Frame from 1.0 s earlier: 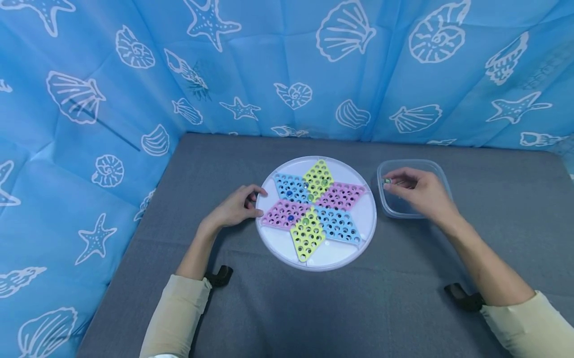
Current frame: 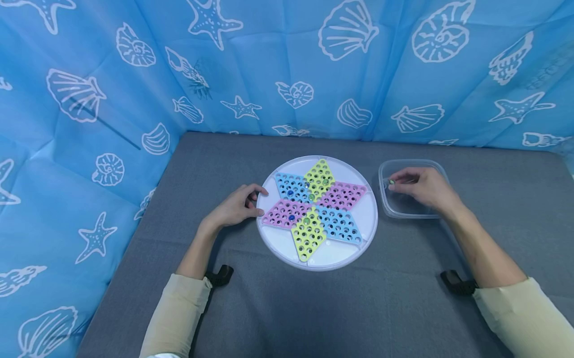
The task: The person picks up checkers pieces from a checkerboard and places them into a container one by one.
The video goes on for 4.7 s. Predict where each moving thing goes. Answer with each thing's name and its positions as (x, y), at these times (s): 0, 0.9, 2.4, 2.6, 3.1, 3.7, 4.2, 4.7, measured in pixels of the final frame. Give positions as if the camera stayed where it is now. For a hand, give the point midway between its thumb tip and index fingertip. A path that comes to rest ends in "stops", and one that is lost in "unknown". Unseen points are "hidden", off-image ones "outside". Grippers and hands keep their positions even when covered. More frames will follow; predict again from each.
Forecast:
right hand: (396, 183) (395, 182) (398, 172) (395, 171) (380, 180) (357, 200) (342, 212) (329, 221)

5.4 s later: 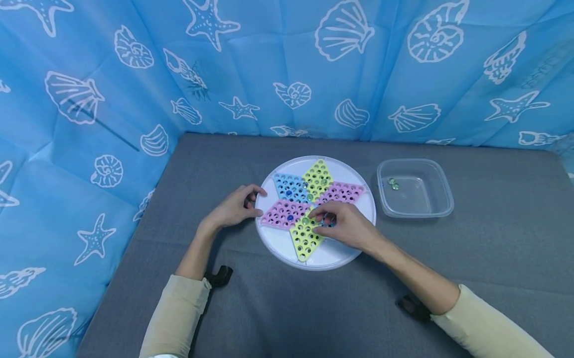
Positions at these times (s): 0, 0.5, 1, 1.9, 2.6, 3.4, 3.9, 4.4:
green glass marble: (306, 222) (306, 222) (306, 222) (306, 219) (313, 211) (337, 194) (353, 185) (373, 174)
right hand: (318, 226) (315, 226) (311, 224) (310, 222) (318, 214) (341, 198) (357, 188) (376, 177)

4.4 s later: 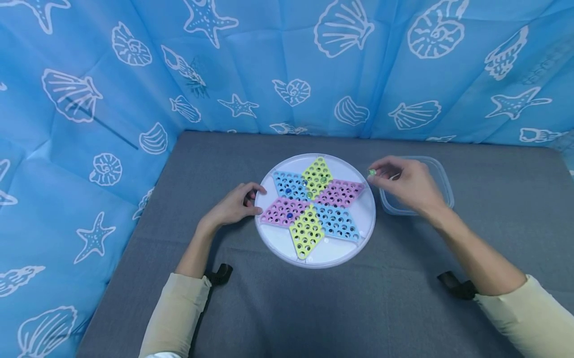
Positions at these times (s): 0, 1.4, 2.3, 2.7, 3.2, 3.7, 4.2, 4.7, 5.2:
green glass marble: (372, 172) (399, 170) (389, 179) (388, 180) hidden hidden hidden hidden hidden
right hand: (376, 175) (404, 170) (395, 180) (394, 182) (394, 180) (392, 168) (376, 164) (357, 165) (343, 170)

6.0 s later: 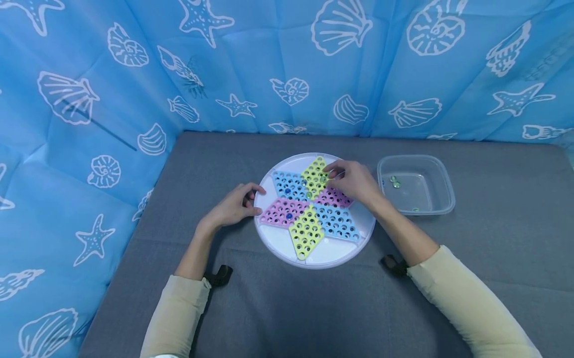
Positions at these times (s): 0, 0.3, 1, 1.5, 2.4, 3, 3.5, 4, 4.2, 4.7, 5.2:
green glass marble: (322, 179) (322, 179) (323, 179) (324, 175) (345, 166) (368, 172) (387, 176) (396, 181) (396, 180) (394, 179) (390, 184)
right hand: (332, 178) (327, 182) (327, 179) (328, 175) (349, 169) (370, 173) (389, 177) (400, 181) (401, 180) (397, 179) (395, 181)

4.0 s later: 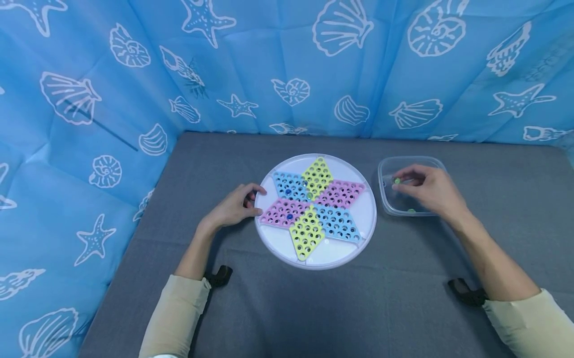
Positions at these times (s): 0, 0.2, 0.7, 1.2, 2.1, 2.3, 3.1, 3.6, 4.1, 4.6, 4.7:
green glass marble: (397, 181) (397, 181) (394, 180) (391, 184) (390, 185) (394, 195) stops
right hand: (401, 181) (402, 181) (398, 179) (395, 182) (395, 182) (395, 177) (373, 169) (349, 175) (334, 179) (326, 186) (326, 187)

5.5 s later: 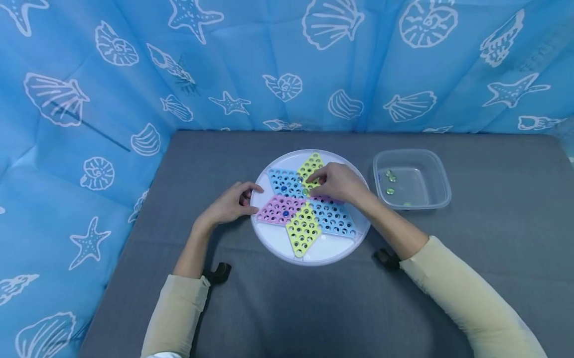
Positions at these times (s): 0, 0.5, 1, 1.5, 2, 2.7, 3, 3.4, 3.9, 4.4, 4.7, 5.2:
green glass marble: (306, 191) (306, 191) (304, 191) (308, 188) (316, 187) (346, 178) (357, 170) (373, 165) (390, 166) (388, 171) (385, 175) (384, 178)
right hand: (314, 189) (308, 193) (308, 192) (311, 189) (318, 188) (348, 180) (360, 172) (376, 165) (395, 164) (393, 170) (390, 172) (388, 175)

